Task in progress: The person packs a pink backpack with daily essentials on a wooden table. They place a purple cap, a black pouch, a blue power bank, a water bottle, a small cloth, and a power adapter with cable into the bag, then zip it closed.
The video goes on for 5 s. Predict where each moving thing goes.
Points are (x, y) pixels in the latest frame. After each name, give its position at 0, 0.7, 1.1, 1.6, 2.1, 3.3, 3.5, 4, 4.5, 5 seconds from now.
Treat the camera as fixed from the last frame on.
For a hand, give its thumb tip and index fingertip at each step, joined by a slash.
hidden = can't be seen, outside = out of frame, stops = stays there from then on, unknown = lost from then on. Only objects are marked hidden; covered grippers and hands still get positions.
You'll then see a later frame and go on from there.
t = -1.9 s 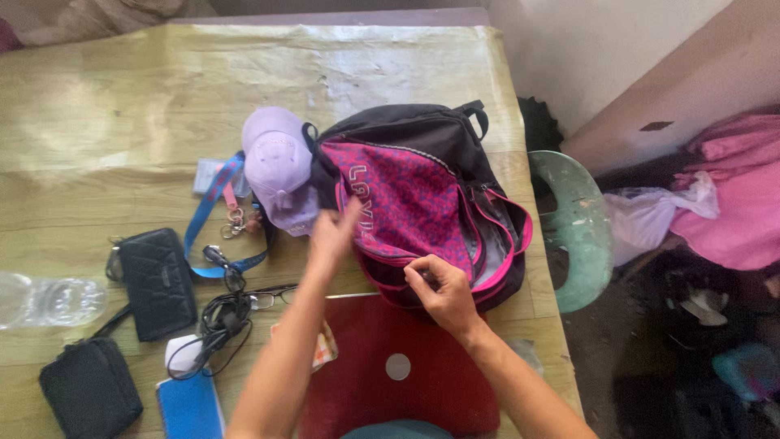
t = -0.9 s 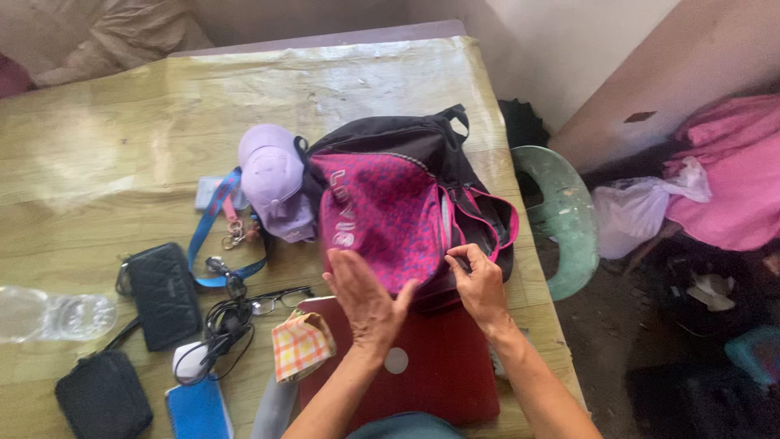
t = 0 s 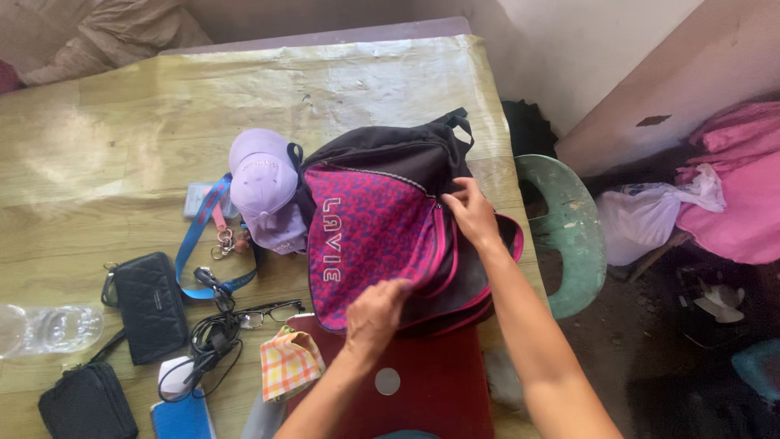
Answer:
pink and black backpack: (402, 226) (411, 215) (395, 212) (383, 221) (383, 221) (402, 213) (409, 215) (431, 226) (418, 207) (394, 214)
black quilted wallet: (151, 307) (151, 307) (151, 307) (151, 307) (138, 296) (542, 295) (543, 291) (450, 214) (442, 217) hidden
left hand: (406, 290)/(407, 281) (386, 269)/(396, 250) (343, 306)/(350, 299) (165, 323)/(118, 322) (135, 313)/(128, 312) (429, 295)/(441, 289) (405, 227)/(418, 220) (397, 161)/(415, 145) (408, 199)/(420, 188) (377, 311)/(391, 303)
right hand: (450, 195)/(456, 183) (463, 174)/(452, 154) (453, 240)/(430, 208) (248, 330)/(233, 316) (208, 342)/(199, 332) (613, 322)/(615, 312) (613, 315)/(611, 302) (483, 219)/(485, 207) (468, 207)/(480, 194) (449, 253)/(451, 240)

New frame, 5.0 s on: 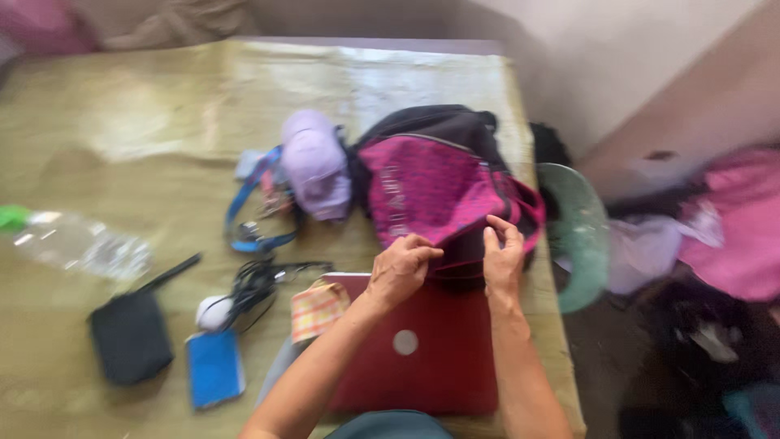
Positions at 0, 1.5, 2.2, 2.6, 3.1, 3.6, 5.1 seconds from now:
pink and black backpack: (441, 193) (439, 191) (439, 191) (439, 191) (459, 194) (465, 186) (445, 186)
black zip pouch with strap: (130, 338) (165, 299) (396, 286) (542, 271) (517, 247) (444, 214) hidden
left hand: (425, 261)/(439, 255) (162, 332)/(146, 317) (350, 305)/(360, 305) (437, 281)/(448, 246) (451, 149)/(444, 146) (458, 146)/(450, 146) (300, 294)/(303, 283)
right hand: (489, 228)/(491, 217) (226, 264)/(219, 267) (419, 282)/(412, 269) (567, 294)/(577, 280) (539, 263)/(545, 255) (445, 209)/(449, 205) (359, 278)/(359, 272)

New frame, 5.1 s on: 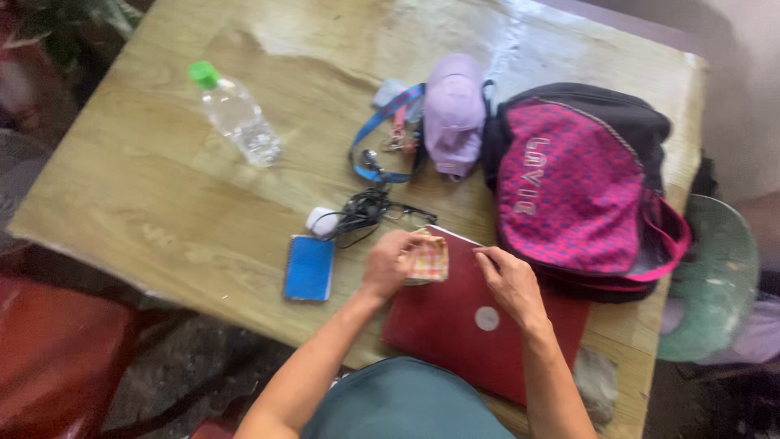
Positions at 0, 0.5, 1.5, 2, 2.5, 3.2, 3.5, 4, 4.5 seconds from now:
pink and black backpack: (583, 189) (583, 189) (583, 189) (590, 191) (618, 200) (618, 194) (614, 198) (598, 191) (586, 185)
small blue notebook: (310, 268) (322, 264) (545, 286) (659, 321) (649, 260) (590, 202) (597, 208) hidden hidden
left hand: (418, 251)/(423, 242) (328, 276)/(297, 247) (516, 244)/(504, 245) (594, 242)/(591, 238) (695, 131)/(685, 125) (689, 150)/(686, 139) (682, 151)/(678, 142) (648, 180)/(640, 175) (515, 243)/(513, 237)
right hand: (480, 256)/(479, 249) (387, 260)/(386, 254) (593, 285)/(582, 282) (714, 341)/(697, 336) (672, 283)/(673, 278) (604, 201)/(613, 192) (617, 205)/(616, 203) (693, 239)/(667, 244) (625, 231)/(603, 239)

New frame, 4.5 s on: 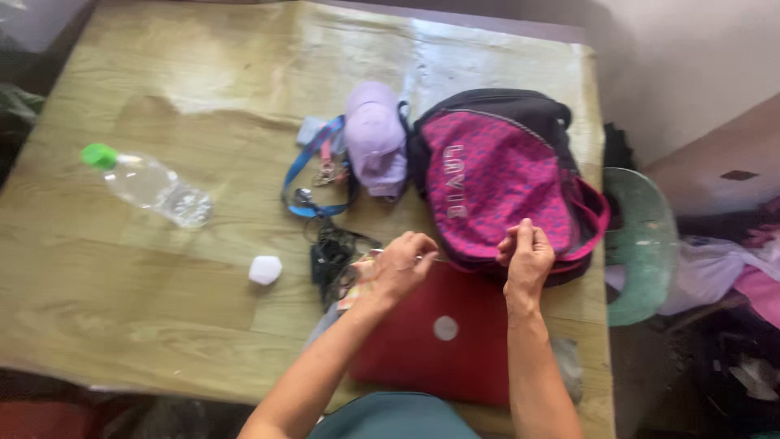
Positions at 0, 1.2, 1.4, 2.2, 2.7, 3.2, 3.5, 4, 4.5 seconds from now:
blue lanyard with ID card: (308, 161) (308, 161) (308, 161) (308, 161) (308, 161) (299, 136) (264, 98) (386, 157) (438, 227)
small plaid cloth: (358, 282) (398, 230) (393, 250) (393, 263) stops
small white case: (264, 270) (264, 270) (264, 270) (283, 235) (264, 245) (256, 233) (254, 244) stops
left hand: (435, 254)/(432, 249) (323, 264)/(317, 247) (310, 252)/(306, 238) (266, 223)/(286, 228) (268, 237)/(261, 234) (265, 222)/(244, 200) (321, 183)/(271, 126) (323, 186)/(321, 183) (439, 222)/(428, 202)
right hand: (528, 221)/(512, 232) (407, 225)/(410, 218) (405, 226)/(417, 209) (342, 219)/(344, 212) (300, 164)/(305, 160) (261, 147)/(267, 144) (246, 57)/(238, 45) outside (448, 197)/(456, 166)

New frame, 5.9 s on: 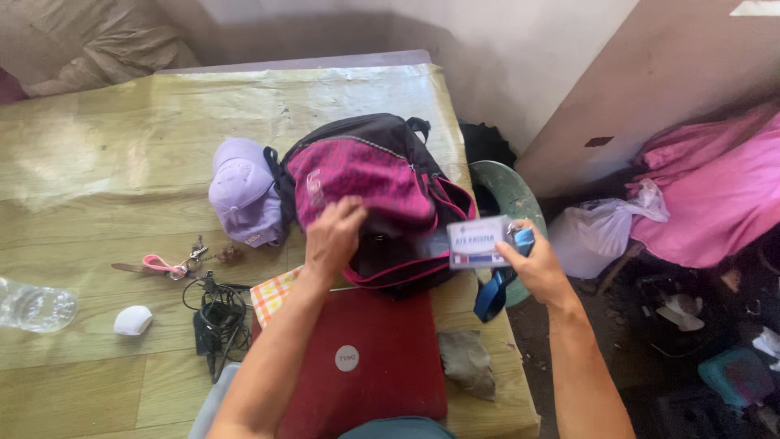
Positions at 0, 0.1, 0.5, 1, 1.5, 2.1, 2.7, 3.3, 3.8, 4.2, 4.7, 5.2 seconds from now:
blue lanyard with ID card: (490, 250) (486, 241) (446, 197) (386, 216) (373, 216) hidden hidden hidden hidden hidden hidden hidden
purple cap: (246, 191) (246, 191) (246, 191) (246, 191) (246, 191) (246, 191) (246, 191) (247, 187) (343, 192) (459, 202) (488, 244) (405, 225)
left hand: (351, 220)/(363, 214) (345, 191)/(358, 180) (348, 157)/(364, 138) (343, 151)/(358, 131) (336, 164)/(348, 142) (338, 187)/(347, 168) (328, 243)/(336, 231) (232, 203)/(230, 203) (358, 248)/(351, 242) (383, 274)/(378, 247) (350, 142)/(342, 147) (363, 143)/(353, 144)
right hand: (498, 244)/(501, 231) (495, 234)/(500, 216) (431, 193)/(430, 187) (361, 218)/(364, 208) (323, 204)/(327, 184) (363, 242)/(362, 227) (342, 231)/(352, 202) (340, 256)/(348, 223) (386, 196)/(352, 208) (473, 208)/(470, 197) (507, 242)/(503, 224) (404, 196)/(411, 185)

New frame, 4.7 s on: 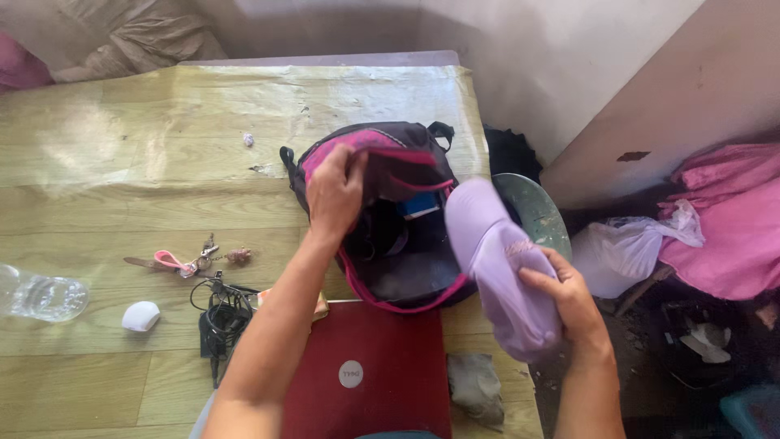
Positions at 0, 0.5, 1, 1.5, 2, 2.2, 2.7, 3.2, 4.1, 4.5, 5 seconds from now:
pink and black backpack: (384, 213) (389, 208) (387, 199) (383, 203) (377, 203) (382, 196) stops
purple cap: (502, 268) (415, 234) (407, 238) hidden hidden hidden hidden hidden hidden hidden hidden
small plaid cloth: (292, 305) (292, 305) (292, 305) (292, 305) (292, 305) (292, 305) (292, 305) (260, 310) (268, 307) (269, 283) (239, 214)
black power adapter with cable: (224, 328) (224, 328) (224, 328) (224, 328) (224, 328) (224, 328) (224, 328) (224, 328) (224, 328) (210, 311) (182, 298)
left hand: (364, 155)/(355, 159) (376, 158)/(366, 159) (374, 201)/(370, 200) (404, 265)/(405, 252) (384, 241)/(384, 235) (383, 243)/(379, 229) (289, 324)/(290, 311) (168, 349)/(168, 333) (160, 312)/(137, 287) (247, 321)/(239, 275) (207, 292)/(223, 271)
right hand: (524, 270)/(521, 249) (418, 208)/(425, 197) (415, 214)/(421, 197) (475, 188)/(473, 181) (444, 230)/(449, 216) (442, 252)/(451, 247) (389, 275)/(412, 273) (246, 289)/(253, 285) (253, 272)/(253, 256) (276, 287)/(274, 271) (243, 226)/(249, 213)

